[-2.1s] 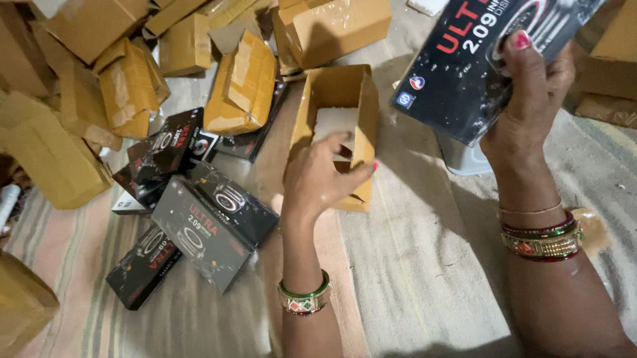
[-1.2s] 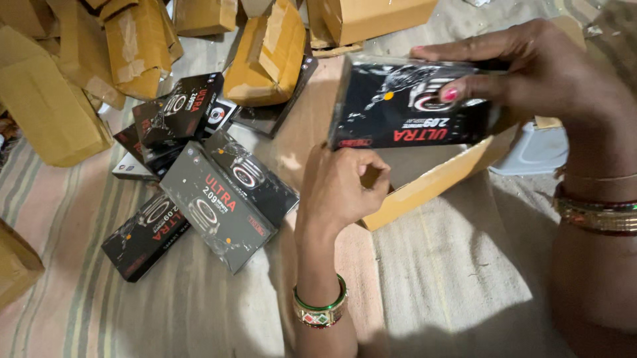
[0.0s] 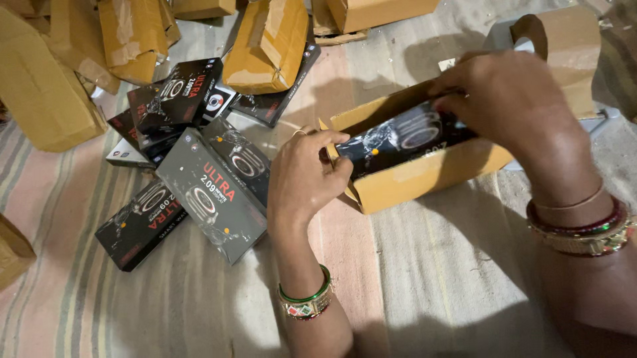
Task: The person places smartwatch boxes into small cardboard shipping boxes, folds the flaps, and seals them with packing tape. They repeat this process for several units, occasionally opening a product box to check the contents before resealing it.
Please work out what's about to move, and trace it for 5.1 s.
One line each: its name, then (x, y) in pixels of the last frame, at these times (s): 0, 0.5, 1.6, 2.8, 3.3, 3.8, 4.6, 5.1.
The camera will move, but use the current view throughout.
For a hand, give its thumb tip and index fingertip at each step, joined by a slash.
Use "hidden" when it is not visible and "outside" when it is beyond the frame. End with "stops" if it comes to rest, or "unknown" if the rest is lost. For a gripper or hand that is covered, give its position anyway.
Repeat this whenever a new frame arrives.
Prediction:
black ULTRA smartwatch box: (408, 137) (402, 153) (418, 149) hidden hidden hidden hidden hidden
deep brown cardboard shipping box: (418, 154) (420, 153) (418, 146) (417, 157) (408, 160) (438, 151) (417, 151) (417, 151)
left hand: (341, 162)/(343, 140) (359, 152)/(357, 122) (399, 170)/(375, 107) (369, 163)/(349, 154) (361, 162)/(346, 166) (362, 157)/(361, 152) (541, 100)/(629, 21) (556, 124)/(615, 71)
right hand: (441, 104)/(436, 90) (435, 133)/(424, 130) (439, 105)/(460, 96) (452, 162)/(455, 109) (430, 162)/(442, 113) (389, 184)/(384, 140) (586, 79)/(593, 91) (581, 140)/(590, 149)

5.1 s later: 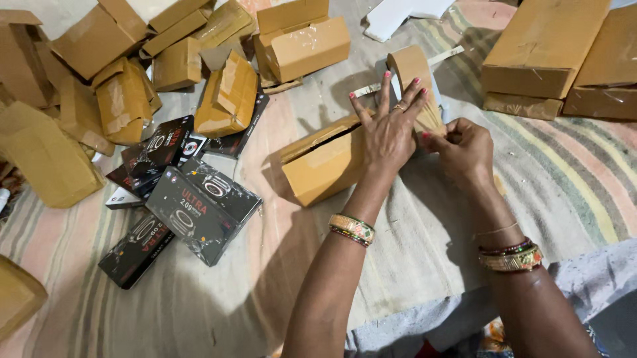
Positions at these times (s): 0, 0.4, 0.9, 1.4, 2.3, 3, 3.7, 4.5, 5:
deep brown cardboard shipping box: (328, 159) (353, 148) (337, 163) (331, 162) (346, 153) (343, 156) (327, 156) (351, 194) (333, 194)
strip of brown packing tape: (430, 124) (459, 127) (333, 147) (330, 154) hidden hidden hidden hidden hidden
left hand: (409, 128)/(425, 91) (348, 145)/(316, 126) (353, 176)/(315, 143) (351, 175)/(281, 137) (318, 144)/(281, 142) (258, 155)/(250, 149) (298, 162)/(283, 146) (303, 169)/(303, 164) (279, 161)/(290, 157)
right hand: (428, 135)/(438, 141) (456, 126)/(473, 130) (337, 144)/(340, 135) (335, 155)/(351, 84) (309, 136)/(311, 107) (271, 161)/(271, 137) (347, 121)/(362, 102) (297, 213)/(298, 179) (362, 225)/(330, 158)

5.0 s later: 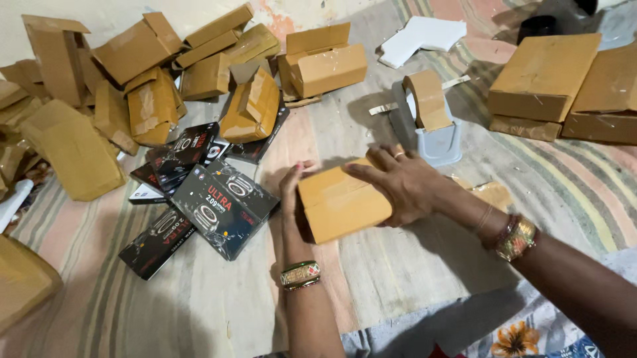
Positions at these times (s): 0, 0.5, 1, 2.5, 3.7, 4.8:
black ULTRA smartwatch box: (215, 212) (215, 212) (215, 212) (309, 142) (298, 167) (317, 136)
left hand: (301, 167)/(311, 165) (293, 168)/(304, 164) (300, 167)/(304, 165) (335, 177)/(303, 142) (277, 156)/(276, 149) (221, 107)/(195, 83)

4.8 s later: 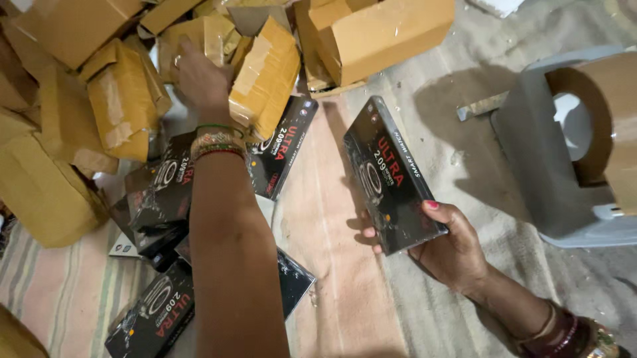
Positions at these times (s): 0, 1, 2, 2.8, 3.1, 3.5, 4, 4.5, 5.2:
black ULTRA smartwatch box: (392, 177) (629, 195) outside (511, 191) (527, 190) (564, 189) outside outside (546, 223)
flat yellow-brown cardboard shipping box: (194, 45) (370, 241) (352, 248) (355, 231) (363, 233) (363, 236) (356, 241) (365, 275) (330, 263)
left hand: (224, 69)/(177, 33) (292, 220)/(294, 215) (285, 217)/(278, 211) (417, 230)/(396, 170) (417, 226)/(412, 198) (439, 231)/(411, 188) (404, 200)/(386, 182) (375, 181)/(364, 178) (310, 186)/(312, 185)
right hand: (429, 199)/(376, 191) outside/(556, 145) outside/(561, 159) (576, 249)/(485, 176) (580, 233)/(491, 172) (615, 263)/(530, 157) unknown

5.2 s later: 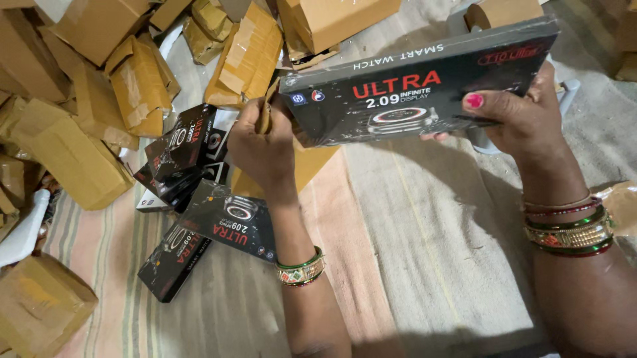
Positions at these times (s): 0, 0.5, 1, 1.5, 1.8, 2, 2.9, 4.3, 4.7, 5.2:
black ULTRA smartwatch box: (418, 87) (423, 82) (429, 72) (405, 93) (377, 108) (356, 120) (350, 116) hidden hidden hidden
flat yellow-brown cardboard shipping box: (289, 154) (289, 158) (294, 155) (301, 156) (314, 157) (330, 153) (346, 145) (310, 140) (315, 121) (356, 135)
left hand: (270, 105)/(273, 106) (276, 104)/(266, 126) (279, 95)/(270, 126) (272, 96)/(286, 115) (295, 93)/(300, 125) (255, 114)/(288, 143) (287, 114)/(302, 97) (243, 126)/(300, 94) (306, 133)/(316, 140) (346, 148)/(345, 125)
right hand: (471, 97)/(473, 66) (485, 85)/(488, 70) (486, 78)/(483, 68) (451, 96)/(481, 47) (408, 122)/(438, 69) (405, 143)/(419, 108) (389, 140)/(391, 108) (342, 202)/(323, 154) (346, 188)/(344, 131) (371, 155)/(357, 133)

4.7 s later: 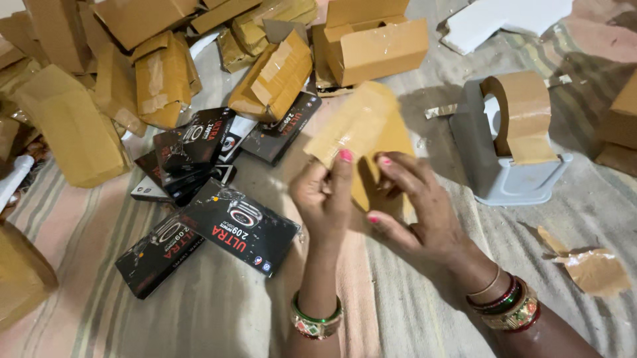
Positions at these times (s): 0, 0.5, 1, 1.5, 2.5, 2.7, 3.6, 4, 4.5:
flat yellow-brown cardboard shipping box: (366, 147) (407, 164) (405, 171) (402, 176) (359, 172) (365, 184) (374, 191) (374, 191) (367, 188)
strip of brown packing tape: hidden hidden hidden hidden hidden hidden (551, 147) (555, 163) (565, 170)
left hand: (347, 156)/(353, 164) (392, 174)/(393, 155) (389, 171)/(390, 157) (370, 169)/(375, 157) (326, 143)/(309, 128) (343, 153)/(324, 131) (521, 132)/(572, 94) (526, 189)/(571, 120) (335, 150)/(294, 156)
right hand: (371, 212)/(384, 161) (403, 186)/(399, 165) (441, 153)/(446, 125) (438, 161)/(449, 126) (437, 160)/(443, 131) (538, 141)/(553, 130) (570, 150)/(579, 153) (556, 181)/(556, 182) (565, 182)/(570, 180)

